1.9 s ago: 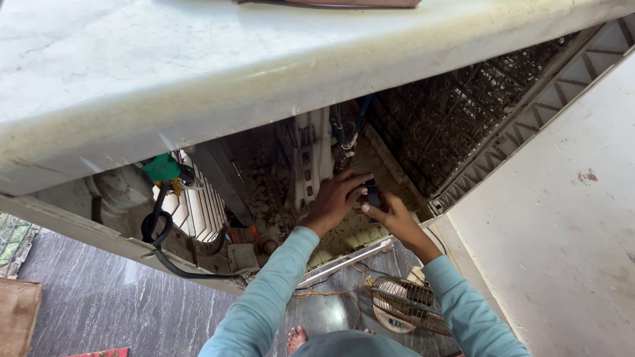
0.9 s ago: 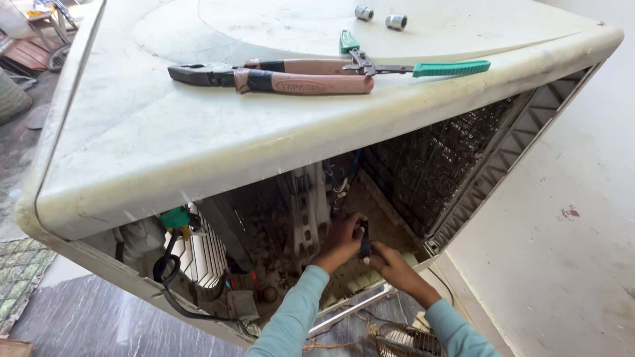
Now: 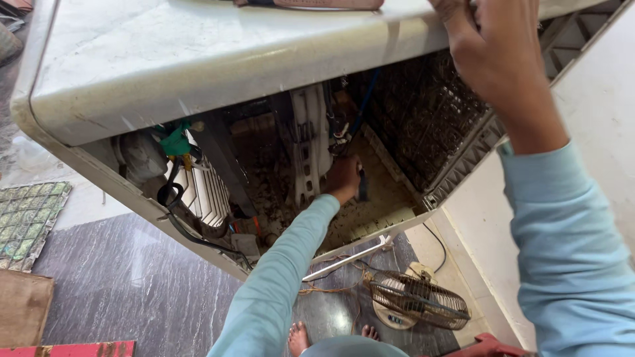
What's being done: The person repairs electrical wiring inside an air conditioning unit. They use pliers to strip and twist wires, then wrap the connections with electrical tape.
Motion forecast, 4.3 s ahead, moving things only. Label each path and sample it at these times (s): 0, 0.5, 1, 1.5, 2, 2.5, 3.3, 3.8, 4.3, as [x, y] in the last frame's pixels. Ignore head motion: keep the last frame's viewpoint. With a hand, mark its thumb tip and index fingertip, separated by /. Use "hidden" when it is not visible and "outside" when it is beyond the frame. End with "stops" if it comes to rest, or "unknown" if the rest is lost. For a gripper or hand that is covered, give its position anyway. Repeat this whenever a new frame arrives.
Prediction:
black electrical tape roll: [362, 184] [361, 187] [364, 194] [353, 189] [359, 196] [360, 197] [355, 189] [356, 189] [361, 185]
green-handled wire stripper: [418, 131] [401, 185] [365, 184] [410, 161] [397, 172] [398, 182] [403, 202] [402, 198] [398, 179]
right hand: outside [421, 194]/[414, 196] [363, 196]/[370, 175] [410, 187]/[411, 158] [387, 186]/[382, 162] [392, 186]/[381, 163] [393, 198]/[392, 192] [391, 201]/[396, 188] [394, 205]/[388, 183]

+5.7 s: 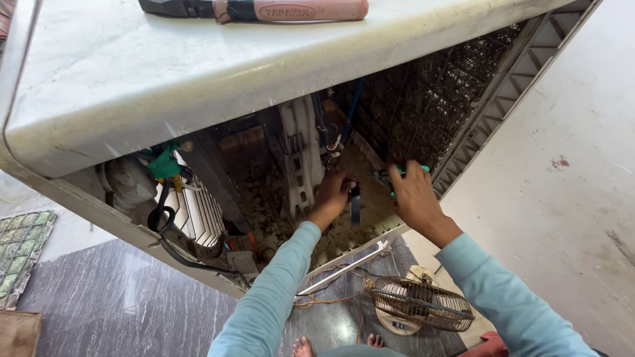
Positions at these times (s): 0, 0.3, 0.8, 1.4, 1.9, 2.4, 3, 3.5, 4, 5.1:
black electrical tape roll: [355, 203] [351, 200] [351, 203] [353, 208] [353, 215] [351, 188] [355, 199] [348, 202] [359, 190] [372, 163]
green-handled wire stripper: [397, 176] [386, 177] [384, 179] [389, 188] [388, 200] [403, 205] [389, 195] [368, 193] [370, 188] [396, 215]
left hand: [355, 180]/[354, 178] [351, 182]/[350, 181] [349, 185]/[349, 184] [352, 187]/[350, 184] [358, 190]/[357, 186] [343, 171]/[340, 170] [355, 176]/[358, 172] [352, 178]/[354, 176] [352, 175]/[355, 173] [356, 173]/[351, 174]
right hand: [400, 203]/[393, 168] [397, 198]/[380, 174] [394, 197]/[379, 177] [395, 195]/[383, 180] [400, 210]/[386, 186] [395, 211]/[396, 192] [372, 194]/[383, 181] [355, 181]/[357, 179] [357, 168]/[357, 168] [389, 214]/[384, 195]

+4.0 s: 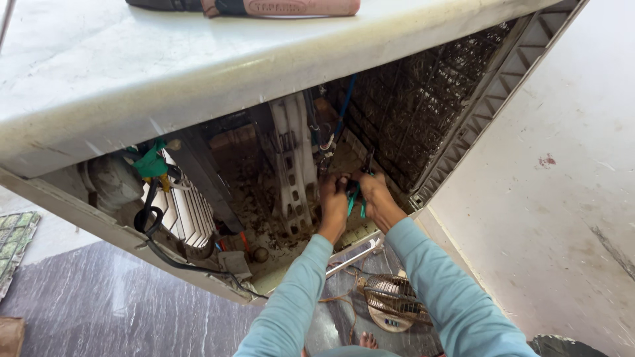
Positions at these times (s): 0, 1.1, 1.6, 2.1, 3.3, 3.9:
black electrical tape roll: [351, 188] [366, 163] hidden hidden outside outside
green-handled wire stripper: [362, 186] [388, 214] [500, 19] hidden [356, 164] outside
left hand: [344, 174]/[348, 172] [348, 171]/[344, 172] [357, 171]/[359, 174] [353, 177]/[355, 177] [336, 178]/[344, 167] [345, 181]/[342, 167]
right hand: [349, 166]/[350, 166] [381, 213]/[376, 194] [497, 21]/[500, 25] unknown

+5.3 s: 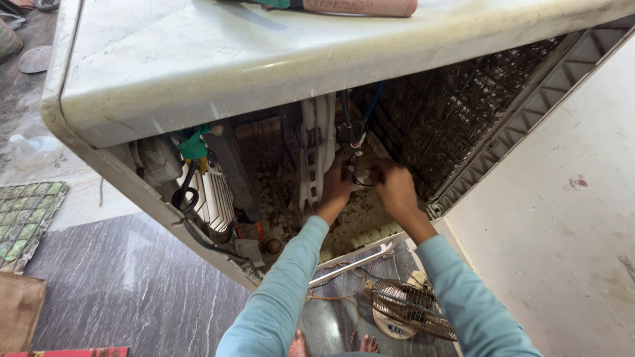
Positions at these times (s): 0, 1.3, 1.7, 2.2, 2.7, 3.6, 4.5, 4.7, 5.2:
bundle of spliced electrical wires: [356, 154] [372, 153] [377, 145] [381, 150] [380, 140] [385, 140] [383, 145] [384, 147] [388, 151]
left hand: [352, 165]/[349, 152] [368, 161]/[371, 139] [378, 161]/[377, 141] [383, 160]/[381, 138] [380, 158]/[380, 136] [390, 165]/[384, 147] [385, 164]/[382, 150] [386, 164]/[382, 153] [387, 161]/[383, 157]
right hand: [370, 171]/[369, 166] [379, 151]/[378, 146] [382, 146]/[383, 142] [389, 148]/[387, 145] [388, 143]/[386, 142] [399, 146]/[394, 151] [400, 173]/[392, 155] [398, 176]/[392, 156] [400, 155]/[394, 156]

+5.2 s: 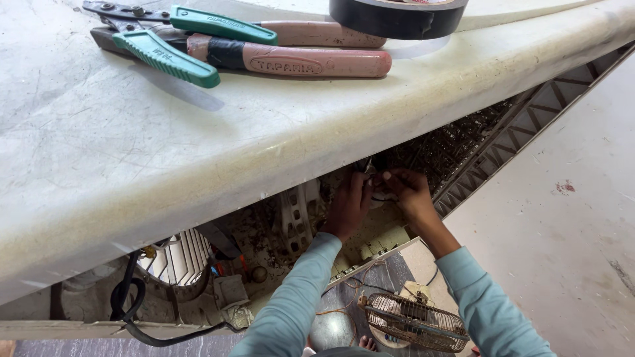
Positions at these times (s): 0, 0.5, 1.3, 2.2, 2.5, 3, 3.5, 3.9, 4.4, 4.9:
black electrical tape roll: [398, 15] [398, 15] [398, 15] [429, 239] [430, 162] [378, 164] [381, 167] [394, 170] [393, 171] [401, 172]
bundle of spliced electrical wires: [371, 174] [370, 172] [366, 173] [362, 164] [364, 162] [360, 167] [362, 170] [370, 172] [367, 173] [377, 173]
left hand: [371, 183]/[366, 178] [369, 184]/[366, 178] [367, 185]/[366, 169] [368, 182]/[371, 169] [371, 181]/[373, 162] [363, 181]/[352, 169] [374, 187]/[368, 161] [382, 194]/[381, 160] [374, 189]/[367, 167] [384, 183]/[380, 170]
right hand: [385, 175]/[378, 175] [375, 173]/[370, 168] [374, 186]/[373, 173] [393, 241]/[392, 234] [404, 183]/[412, 172] [372, 183]/[378, 162] [371, 177]/[378, 161] [384, 181]/[390, 165] [383, 181]/[389, 168] [392, 181]/[396, 167]

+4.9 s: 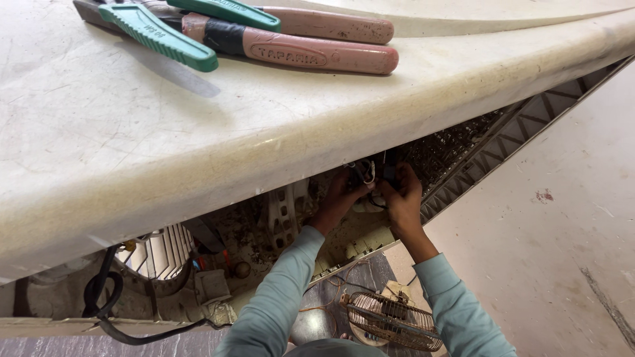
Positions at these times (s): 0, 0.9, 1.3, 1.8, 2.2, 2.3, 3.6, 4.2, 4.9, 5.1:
black electrical tape roll: [390, 174] [405, 162] [403, 160] [394, 155] [393, 150] [393, 150] [394, 149] [398, 150] [391, 163] [399, 168]
bundle of spliced electrical wires: [367, 174] [380, 163] [375, 165] [372, 158] [367, 156] [367, 156] [368, 158] stops
left hand: [373, 184]/[370, 171] [375, 166]/[374, 151] [371, 168]/[365, 177] [373, 165]/[378, 161] [379, 171]/[380, 168] [381, 174]/[382, 165] [384, 181]/[382, 155] [387, 180]/[373, 144] [385, 177]/[382, 165] [386, 174]/[384, 162]
right hand: [382, 182]/[386, 168] [391, 166]/[396, 156] [392, 165]/[397, 154] [382, 167]/[387, 153] [378, 159]/[380, 147] [379, 158]/[380, 147] [391, 178]/[388, 158] [400, 186]/[394, 165] stops

